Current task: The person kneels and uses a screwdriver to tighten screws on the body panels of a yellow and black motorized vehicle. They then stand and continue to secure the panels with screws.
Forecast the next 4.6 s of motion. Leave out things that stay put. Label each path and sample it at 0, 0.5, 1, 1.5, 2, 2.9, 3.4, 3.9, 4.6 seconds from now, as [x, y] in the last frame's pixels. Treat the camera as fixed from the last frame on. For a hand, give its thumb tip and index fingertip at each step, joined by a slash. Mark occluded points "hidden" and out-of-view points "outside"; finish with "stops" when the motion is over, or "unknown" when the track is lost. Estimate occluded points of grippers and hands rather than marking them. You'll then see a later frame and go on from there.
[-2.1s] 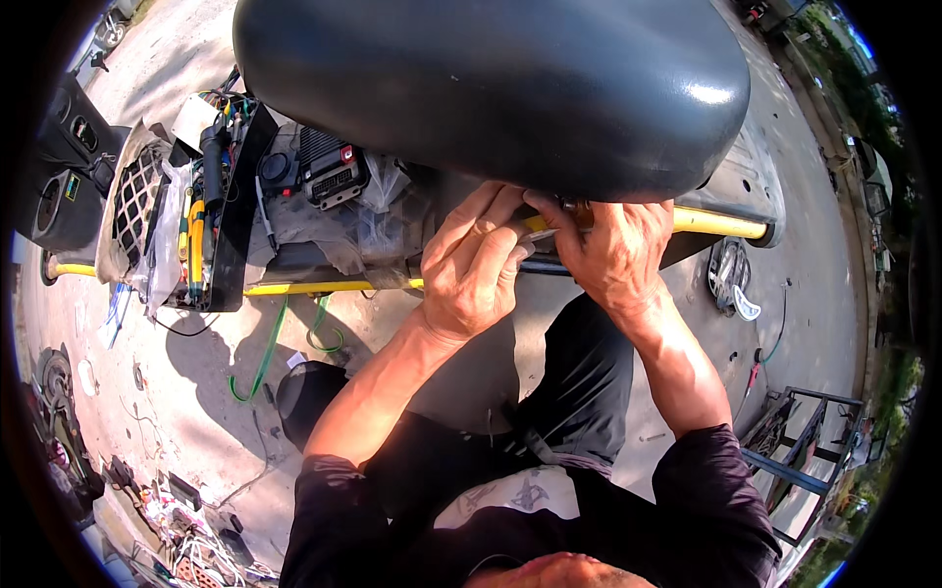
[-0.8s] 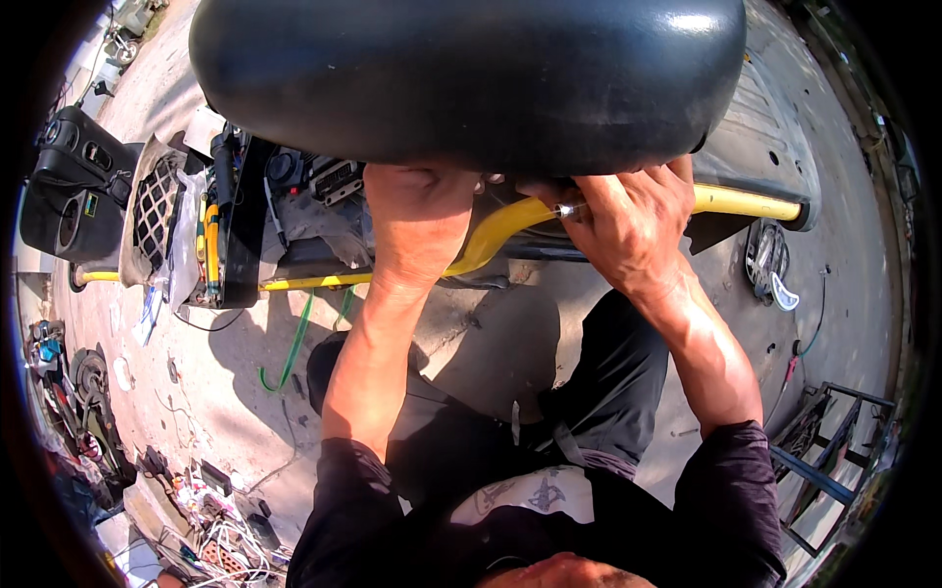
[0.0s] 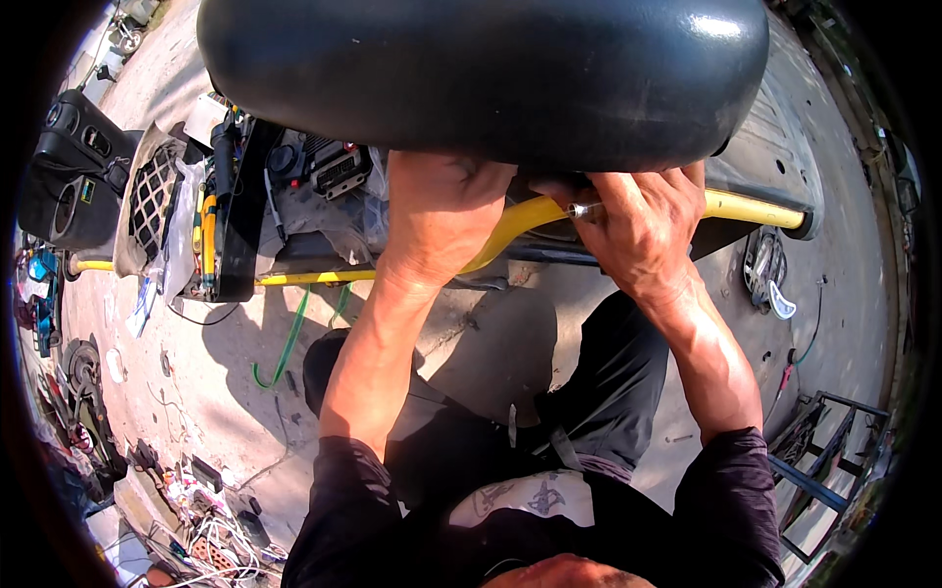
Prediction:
left hand: [512, 141]/[513, 135] [515, 133]/[525, 128] [519, 137]/[524, 120] [531, 137]/[533, 120] [512, 140]/[520, 133] [549, 127]/[544, 123] [521, 129]/[527, 108] [530, 130]/[532, 114] [528, 117]/[534, 112]
right hand: [558, 181]/[563, 144] [556, 177]/[562, 143] [567, 178]/[564, 146] stops

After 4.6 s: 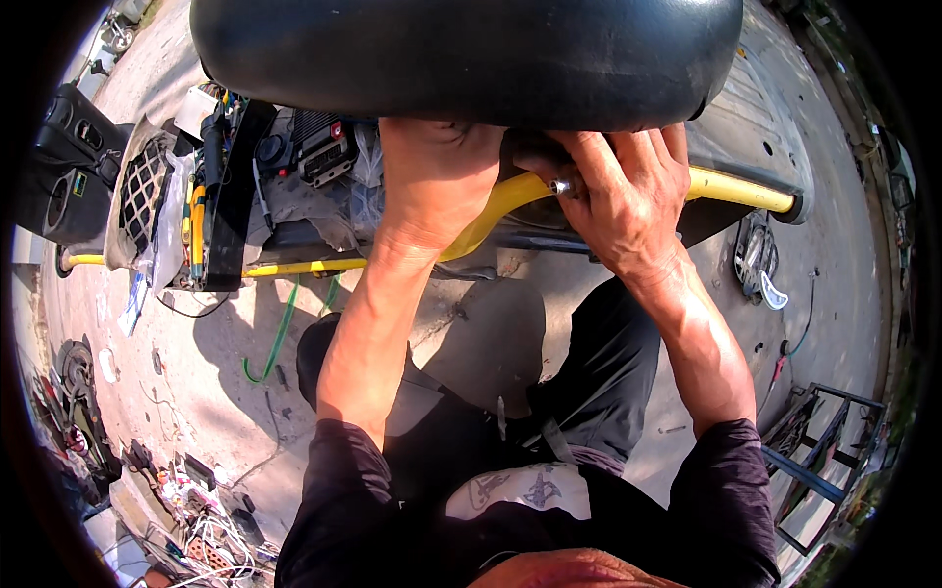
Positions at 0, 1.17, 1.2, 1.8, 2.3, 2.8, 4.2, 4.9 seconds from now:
amber-handled screwdriver: [564, 185] [623, 153] [621, 150] [598, 155] [586, 160] [559, 156] [564, 146] hidden
left hand: [511, 98]/[517, 93] [491, 137]/[494, 105] [490, 136]/[493, 106] [525, 156]/[514, 133] [532, 176]/[505, 160] [536, 202]/[515, 147] [503, 175]/[526, 119] [477, 113]/[469, 90]
right hand: [553, 155]/[550, 114] [586, 167]/[612, 109] [591, 167]/[612, 110] [567, 182]/[577, 139] [558, 170]/[574, 154] [534, 166]/[540, 130] [516, 165]/[539, 114] [536, 159]/[548, 123]

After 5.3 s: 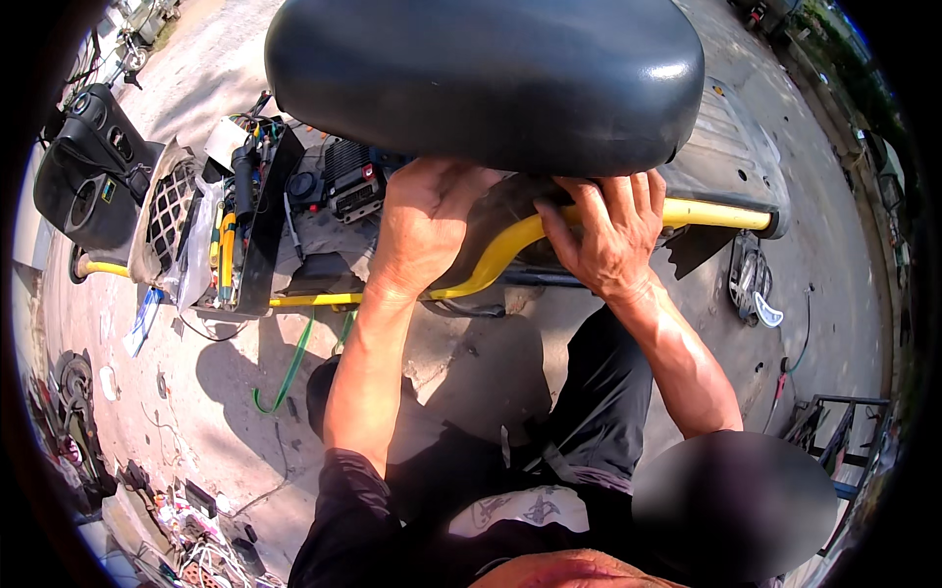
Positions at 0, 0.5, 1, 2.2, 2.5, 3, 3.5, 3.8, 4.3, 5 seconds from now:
amber-handled screwdriver: hidden hidden [509, 187] [459, 174] [453, 187] hidden hidden hidden [547, 180] [566, 168]
left hand: [489, 171]/[489, 159] [501, 175]/[501, 161] [512, 189]/[508, 163] [476, 191]/[436, 139] [469, 193]/[452, 159] [490, 183]/[492, 171] [499, 177]/[494, 162] [496, 181]/[492, 164] [537, 189]/[537, 161] [558, 211]/[531, 144]
right hand: [547, 202]/[560, 172] [548, 208]/[558, 173] [549, 208]/[561, 175] [563, 208]/[566, 186] [581, 192]/[580, 172] [586, 200]/[584, 171] [588, 183]/[586, 168] [576, 191]/[585, 171] [562, 198]/[559, 168] [549, 186]/[568, 155]

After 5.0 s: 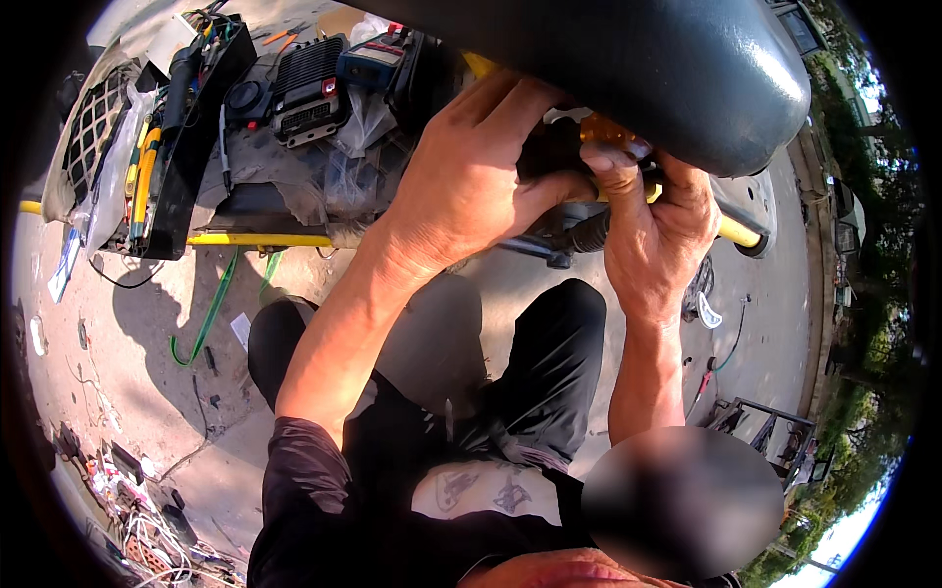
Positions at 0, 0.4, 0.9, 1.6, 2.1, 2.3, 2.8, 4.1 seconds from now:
amber-handled screwdriver: [606, 134] [604, 114] [627, 109] [665, 102] [650, 113] hidden hidden hidden
left hand: [575, 178]/[575, 92] [586, 166]/[580, 103] [582, 148]/[582, 108] [606, 123]/[595, 86] [606, 160]/[585, 103] [590, 143]/[574, 101] [580, 137]/[574, 105] [584, 129]/[573, 96]
right hand: [582, 148]/[610, 119] [604, 118]/[638, 116] [608, 140]/[621, 120] [632, 98]/[642, 91] [606, 109]/[633, 95] [592, 104]/[613, 91] [598, 123]/[615, 100] [573, 103]/[601, 83]

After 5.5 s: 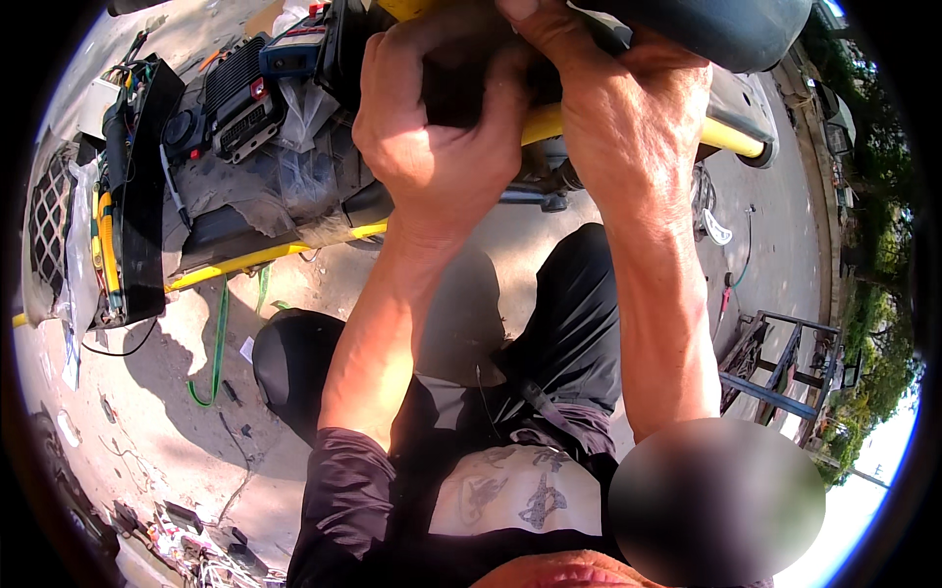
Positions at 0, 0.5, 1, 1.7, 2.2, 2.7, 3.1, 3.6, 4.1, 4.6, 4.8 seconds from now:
left hand: [507, 57]/[480, 30] [513, 31]/outside [515, 37]/[488, 4] [491, 35]/outside [538, 54]/[508, 18] [555, 53]/[528, 18] [558, 53]/[533, 23] [571, 47]/[539, 13] [569, 44]/[546, 24] [567, 50]/[544, 22] [571, 54]/[547, 24]
right hand: [534, 19]/[536, 4] outside [526, 15]/outside [528, 22]/outside [517, 13]/outside [529, 17]/outside [544, 24]/outside [556, 16]/outside [566, 7]/outside [566, 5]/outside [600, 10]/outside

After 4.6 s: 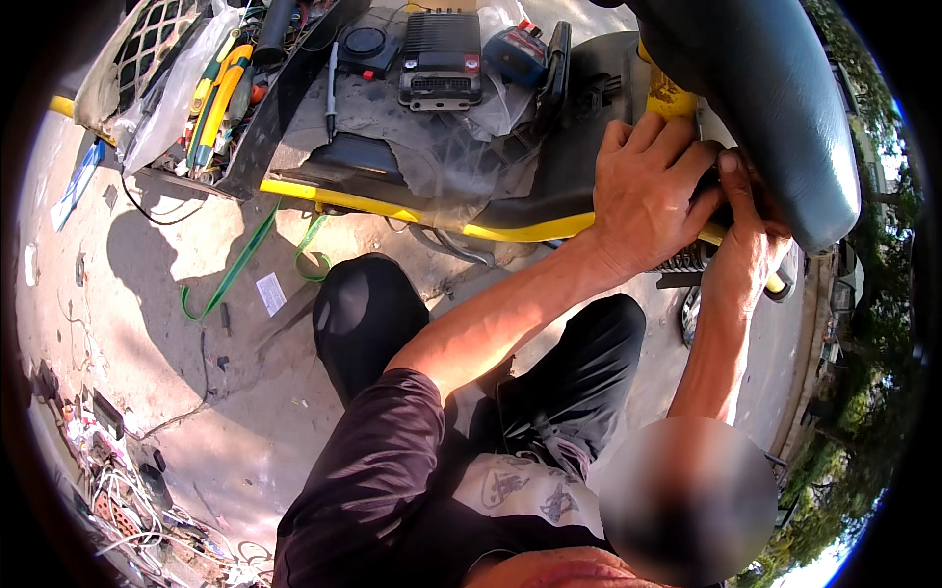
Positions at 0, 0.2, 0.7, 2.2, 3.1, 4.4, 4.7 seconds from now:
left hand: [714, 185]/[713, 163] [712, 187]/[712, 163] [712, 183]/[708, 169] [704, 181]/[701, 151] [705, 188]/[709, 158] [714, 183]/[709, 158] [673, 215]/[676, 181]
right hand: [728, 159]/[741, 146] [747, 175]/[749, 155] [750, 177]/[749, 158] [714, 164]/[729, 147] [738, 173]/[742, 153] [726, 154]/[737, 136] [726, 143]/[741, 130]

